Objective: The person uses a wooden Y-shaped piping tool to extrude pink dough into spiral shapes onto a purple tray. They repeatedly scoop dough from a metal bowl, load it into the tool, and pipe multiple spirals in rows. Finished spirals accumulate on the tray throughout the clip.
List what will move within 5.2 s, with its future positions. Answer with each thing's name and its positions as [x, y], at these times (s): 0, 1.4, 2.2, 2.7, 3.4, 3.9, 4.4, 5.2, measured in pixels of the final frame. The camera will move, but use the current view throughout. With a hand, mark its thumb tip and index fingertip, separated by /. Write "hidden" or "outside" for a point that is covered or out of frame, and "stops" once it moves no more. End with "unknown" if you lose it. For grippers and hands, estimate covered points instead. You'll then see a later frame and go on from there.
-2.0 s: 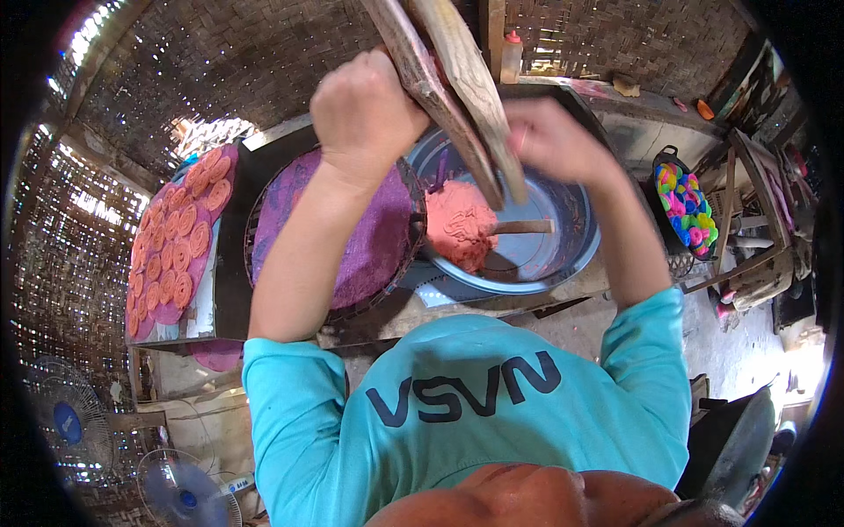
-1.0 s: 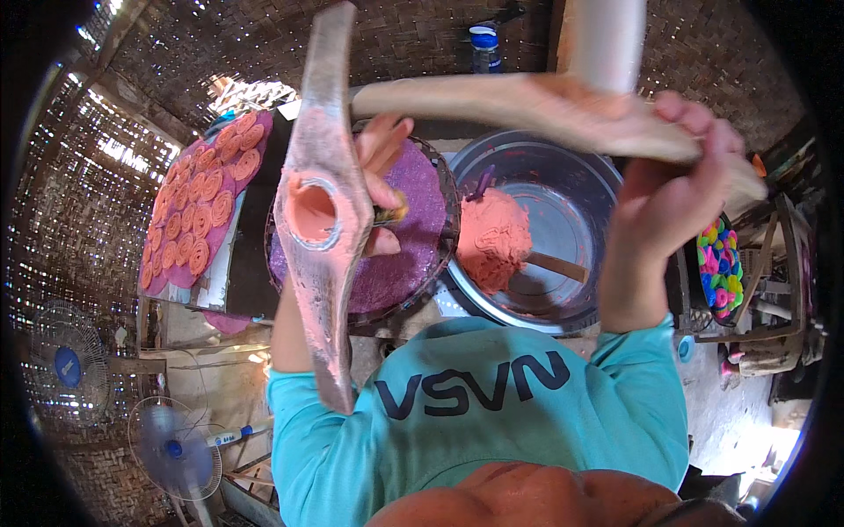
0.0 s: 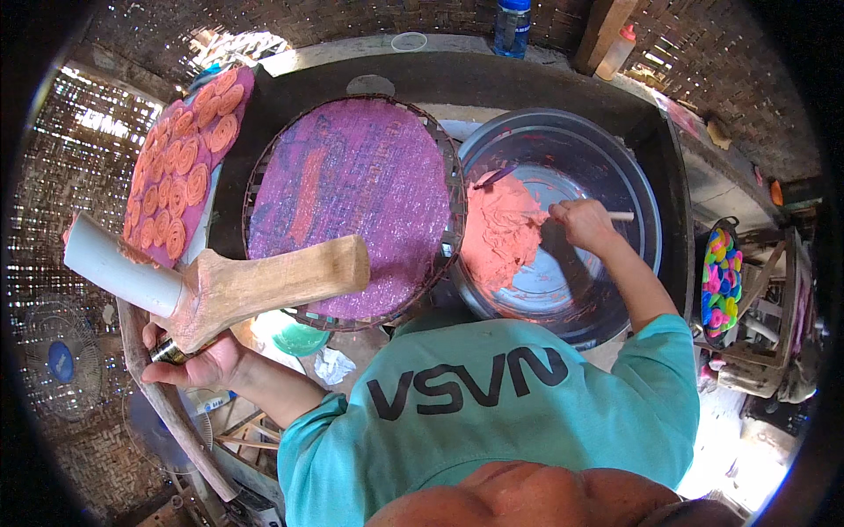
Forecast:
wooden press handle with brass barrel: [148, 362] [451, 253] [436, 210] [470, 223] [484, 151] [485, 135] [485, 146] [241, 214]
wooden press handle with white plunger: [218, 290] [414, 202] [458, 253] [472, 251] [489, 221] [499, 202] [498, 202] [388, 250]
wooden dough spatula: [567, 216] [613, 249] [683, 316] [647, 307] [591, 228] [596, 235] [589, 221] [608, 230]
pink dough: [501, 231] [503, 279] [364, 398] [472, 279] [518, 169] [503, 174] [511, 167] [480, 296]
left hand: [148, 382]/[145, 344] [467, 280]/[463, 206] [458, 229]/[446, 177] [483, 248]/[469, 187] [489, 146]/[482, 102] [486, 136]/[479, 104] [493, 154]/[475, 115] [301, 217]/[289, 193]
right hand: [563, 224]/[559, 218] [634, 267]/[612, 206] [692, 293]/[740, 306] [541, 265]/[537, 271] [595, 239]/[602, 225] [590, 231]/[614, 230] [592, 226]/[610, 220] [604, 227]/[618, 224]

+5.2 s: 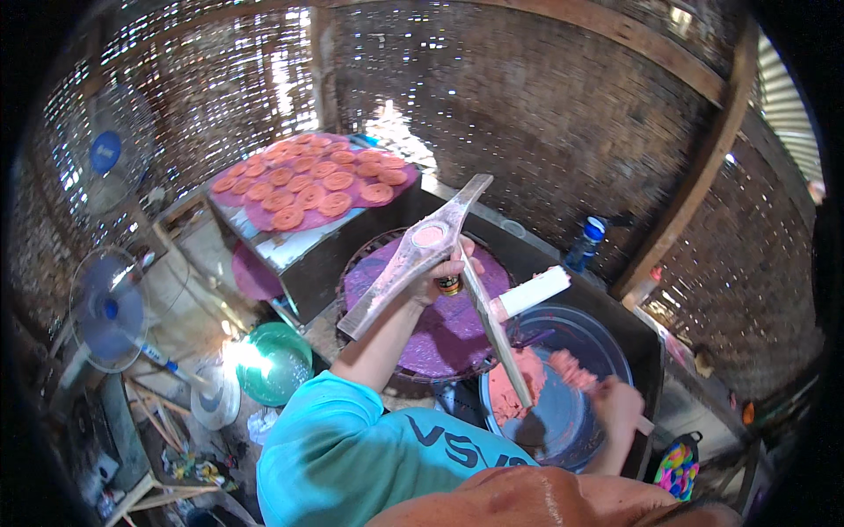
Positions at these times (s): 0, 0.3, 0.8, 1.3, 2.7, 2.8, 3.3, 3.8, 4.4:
wooden press handle with brass barrel: [427, 241] [395, 249] [423, 309] [448, 308] [470, 322] [469, 323] [456, 310] [452, 317] [435, 308]
wooden press handle with white plunger: [491, 316] [477, 323] [554, 324] [487, 307] [518, 299] [514, 304] [493, 291] [486, 304] [466, 301]
wooden dough spatula: [596, 390] [559, 399] hidden hidden hidden hidden hidden hidden hidden
left hand: [464, 268]/[458, 255] [423, 280]/[427, 271] [431, 338]/[461, 297] [446, 345]/[458, 317] [455, 207]/[493, 208] [447, 208]/[488, 212] [403, 196]/[451, 188] [387, 213]/[432, 196] [375, 206]/[414, 195]
right hand: [593, 391]/[603, 393] [509, 379]/[515, 360] [562, 365]/[542, 297] [460, 388]/[480, 321] [551, 358]/[499, 355] [538, 358]/[503, 354] [534, 404]/[514, 378] [530, 436]/[520, 388] [513, 423]/[507, 381]

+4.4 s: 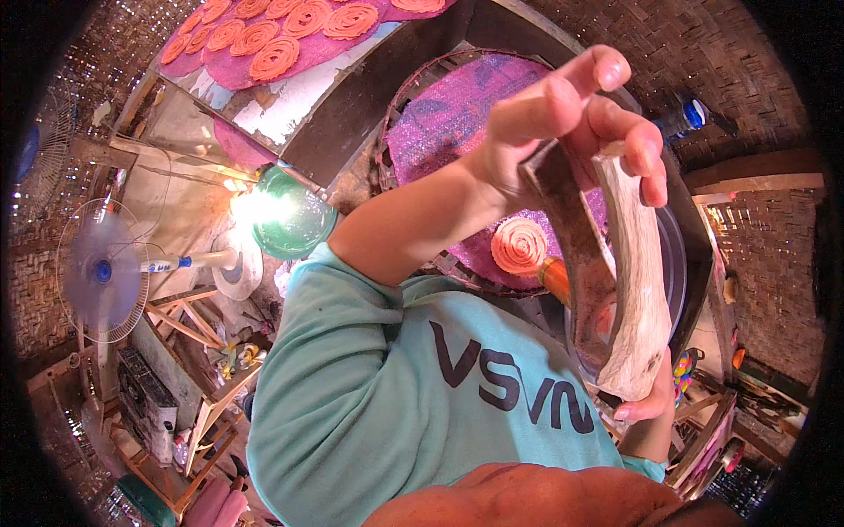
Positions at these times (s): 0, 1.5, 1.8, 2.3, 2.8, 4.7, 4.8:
wooden press handle with brass barrel: [584, 277] [616, 217] [620, 221] [535, 201] [502, 200] [488, 131] [489, 133]
wooden press handle with white plunger: [637, 290] [650, 243] [659, 246] [600, 193] [551, 189] [561, 203] [560, 205]
left hand: [496, 58]/[603, 64] [532, 212]/[518, 218] [529, 214]/[526, 190] outside [401, 36]/[450, 11] [512, 156]/[522, 162] [509, 159]/[519, 168]
right hand: [619, 413]/[612, 329] [623, 325]/[614, 272] [627, 337]/[613, 277] [638, 248]/[569, 237] [599, 241]/[556, 244] [589, 278]/[576, 246] [587, 278]/[574, 246]

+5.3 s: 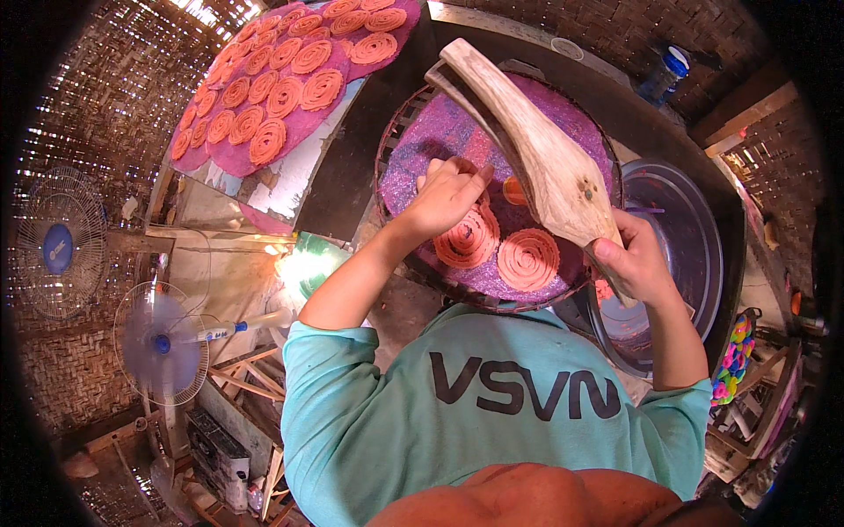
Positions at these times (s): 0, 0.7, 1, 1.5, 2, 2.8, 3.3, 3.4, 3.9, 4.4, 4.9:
wooden press handle with brass barrel: [508, 158] [525, 164] [534, 134] [638, 277] [551, 251] [248, 220] [203, 255] [197, 252] [201, 269] [202, 277] [438, 211]
wooden press handle with white plunger: [561, 178] [575, 181] [582, 124] [716, 358] [757, 293] [420, 137] [282, 145] [269, 149] [245, 160] [276, 203] [581, 277]
wooden dough spatula: [661, 294] [661, 294] [661, 294] [661, 294] [661, 294] [661, 294] [635, 298] [638, 298] [632, 304] [614, 324] [695, 320]
pink dough: [611, 278] [611, 278] [611, 278] [611, 278] [611, 278] [611, 278] [604, 256] [605, 257] [600, 259] [595, 263] [652, 273]
left hand: [485, 182]/[484, 186] [487, 215]/[485, 193] [550, 155]/[540, 134] [588, 273]/[590, 256] [600, 317]/[641, 262] [249, 216]/[255, 169] [190, 237]/[196, 186] [184, 239]/[191, 191] [190, 243]/[198, 176] [197, 243]/[201, 183] [527, 271]/[536, 194]
right hand: [590, 246]/[577, 223] [605, 244]/[587, 231] [596, 201]/[591, 182] [682, 340]/[736, 306] [801, 363]/[804, 342] [603, 250]/[606, 237] [637, 304]/[637, 301] [643, 308]/[644, 305] [637, 314]/[640, 313] [614, 331]/[612, 321] [698, 342]/[689, 327]

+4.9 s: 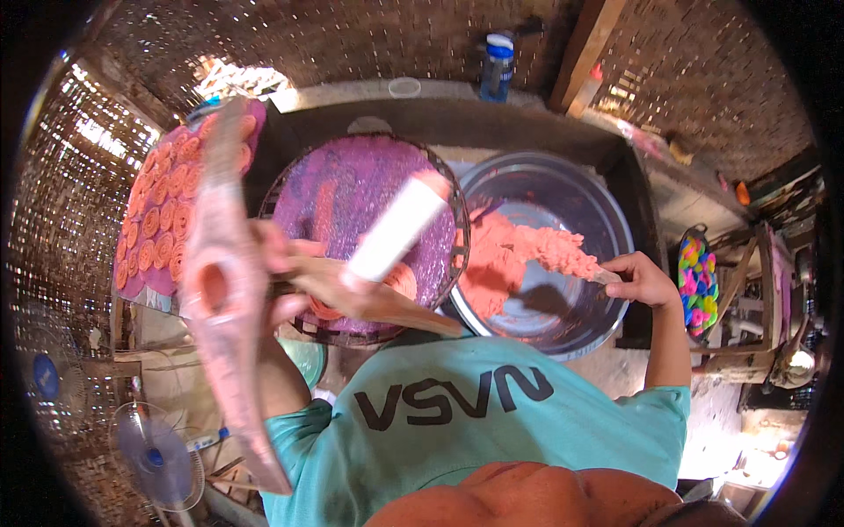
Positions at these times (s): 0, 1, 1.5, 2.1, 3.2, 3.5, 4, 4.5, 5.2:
wooden press handle with brass barrel: [222, 286] [452, 242] [461, 224] [483, 232] [500, 178] [483, 162] [476, 174] [438, 156] [218, 270]
wooden press handle with white plunger: [356, 292] [461, 269] [467, 261] [462, 237] [496, 246] [503, 247] [496, 251] [477, 246] [363, 310]
wooden dough spatula: [596, 273] [589, 262] [624, 228] [617, 215] [608, 184] [582, 225] [578, 214] [575, 220] [521, 289]
pink dough: [527, 253] [461, 278] [492, 242] [507, 257] [510, 166] [506, 188] [506, 179] [525, 194] [476, 293]
left hand: [308, 303]/[283, 251] [466, 248]/[458, 212] [472, 235]/[460, 199] [489, 259]/[477, 208] [489, 165]/[499, 142] [472, 158]/[479, 149] [481, 171]/[486, 158] [474, 187]/[472, 163] [257, 291]/[275, 255]
right hand: [605, 292]/[595, 282] [580, 293]/[569, 279] [656, 269]/[674, 238] [618, 256]/[638, 234] [616, 219]/[630, 213] [577, 254]/[597, 250] [576, 242]/[595, 237] [586, 241]/[594, 235] [478, 292]/[456, 263]

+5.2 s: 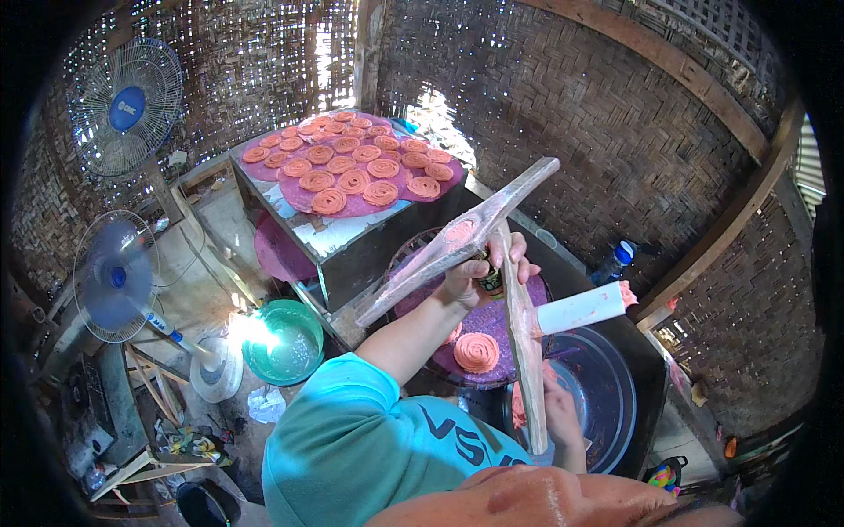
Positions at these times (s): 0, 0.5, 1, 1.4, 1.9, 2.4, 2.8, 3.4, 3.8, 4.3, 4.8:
wooden press handle with brass barrel: [458, 237] [481, 305] [492, 303] [493, 318] [570, 361] [562, 392] [574, 394] [601, 356] [486, 297] [465, 308] [457, 298]
wooden press handle with white plunger: [525, 329] [609, 340] [576, 317] [544, 332] [608, 392] [574, 406] [589, 411] [643, 375] [571, 303] [527, 271] [502, 259]
left hand: [479, 270]/[496, 264] [480, 335]/[513, 289] [491, 343]/[502, 316] [492, 357]/[501, 332] [563, 343]/[587, 267] [603, 336]/[590, 295] [520, 253]/[503, 222] [406, 280]/[396, 263] [448, 174]/[518, 183] [473, 212]/[512, 136] [399, 182]/[474, 160]
right hand: [544, 388]/[530, 369] [624, 375]/[600, 321] [527, 385]/[593, 317] [501, 384]/[559, 331] [569, 459]/[565, 408] [540, 458]/[558, 425] [561, 460]/[562, 436] [605, 434]/[606, 379] [567, 385]/[506, 331] [570, 371]/[484, 354] [564, 360]/[486, 356]

